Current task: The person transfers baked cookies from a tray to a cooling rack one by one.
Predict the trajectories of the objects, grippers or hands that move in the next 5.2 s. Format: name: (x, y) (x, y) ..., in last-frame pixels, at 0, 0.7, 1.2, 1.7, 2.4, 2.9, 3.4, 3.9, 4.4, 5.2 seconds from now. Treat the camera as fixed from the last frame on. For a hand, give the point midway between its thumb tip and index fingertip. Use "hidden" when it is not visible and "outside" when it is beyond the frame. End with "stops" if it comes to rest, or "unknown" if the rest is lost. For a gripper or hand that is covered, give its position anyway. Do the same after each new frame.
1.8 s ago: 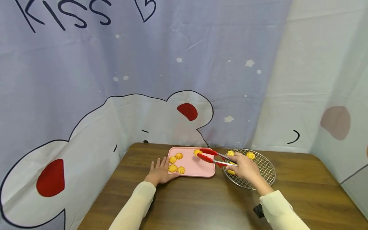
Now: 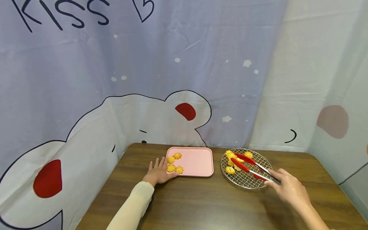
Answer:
red-tipped metal tongs: (254, 169) (266, 173) (269, 174) (272, 175) (271, 178) (272, 179) (266, 172) (247, 166) (236, 163) (214, 161)
yellow swirl cookie: (232, 157) (244, 160) (247, 162) (249, 163) (249, 167) stops
right hand: (262, 175) (273, 180) (277, 181) (279, 182) (278, 183) (279, 185) (272, 178) (254, 172) (243, 167) (221, 163)

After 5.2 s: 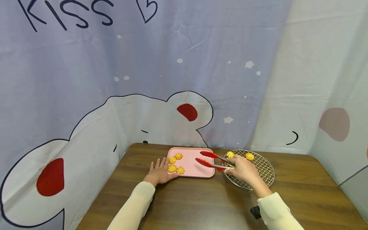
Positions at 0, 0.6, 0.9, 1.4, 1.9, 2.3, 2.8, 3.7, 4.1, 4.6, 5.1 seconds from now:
red-tipped metal tongs: (216, 162) (204, 160) (200, 159) (195, 159) (194, 158) (199, 157) (205, 159) (222, 159) (230, 161) (241, 164) (253, 166)
yellow swirl cookie: (178, 157) (178, 157) (178, 157) (178, 157) (178, 156) (182, 156) (187, 156) (204, 155) (211, 155) (220, 157) (231, 157)
right hand: (223, 164) (210, 162) (204, 161) (199, 160) (200, 159) (205, 159) (212, 160) (230, 162) (239, 164) (249, 168) (262, 171)

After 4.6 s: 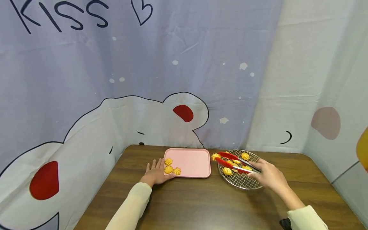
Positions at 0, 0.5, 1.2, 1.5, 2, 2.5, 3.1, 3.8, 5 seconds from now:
red-tipped metal tongs: (236, 164) (248, 165) (262, 169) (266, 169) (271, 171) (274, 172) (276, 172) (265, 167) (221, 164)
yellow swirl cookie: (216, 157) (227, 157) (240, 160) (244, 160) (249, 161) (252, 163) stops
right hand: (245, 167) (257, 170) (270, 174) (273, 176) (277, 176) (281, 177) (283, 177) (273, 172) (229, 167)

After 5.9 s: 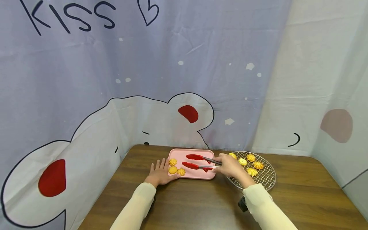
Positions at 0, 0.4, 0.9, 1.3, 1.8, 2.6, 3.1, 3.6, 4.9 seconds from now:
red-tipped metal tongs: (202, 163) (197, 162) (194, 162) (191, 162) (190, 162) (192, 161) (190, 160) (189, 160) (204, 159)
yellow swirl cookie: (173, 162) (173, 162) (173, 162) (173, 162) (172, 162) (175, 161) (174, 160) (174, 160) (187, 157)
right hand: (210, 164) (204, 163) (200, 162) (197, 162) (196, 161) (198, 160) (196, 160) (195, 160) (210, 161)

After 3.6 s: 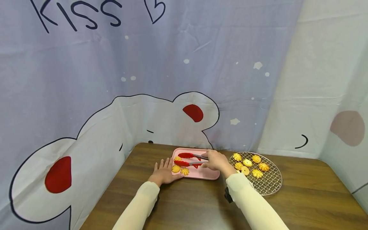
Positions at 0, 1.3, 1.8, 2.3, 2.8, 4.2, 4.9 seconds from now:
red-tipped metal tongs: (193, 160) (208, 160) (214, 161) (223, 164) (232, 167) (263, 187) (269, 191)
yellow swirl cookie: (178, 160) (191, 156) (197, 157) (205, 159) (214, 161) (240, 176) (247, 180)
right hand: (199, 160) (215, 161) (222, 163) (232, 167) (242, 172) (274, 195) (281, 199)

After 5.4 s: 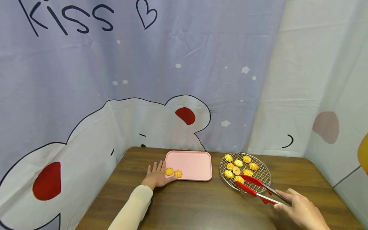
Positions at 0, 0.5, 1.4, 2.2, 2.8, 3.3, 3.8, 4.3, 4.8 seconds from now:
red-tipped metal tongs: (261, 190) (261, 190) (258, 188) (229, 176) (215, 173) (204, 170) (199, 169) (199, 168) (197, 167)
right hand: (271, 197) (271, 197) (267, 196) (239, 179) (223, 173) (211, 170) (207, 168) (206, 167) (203, 166)

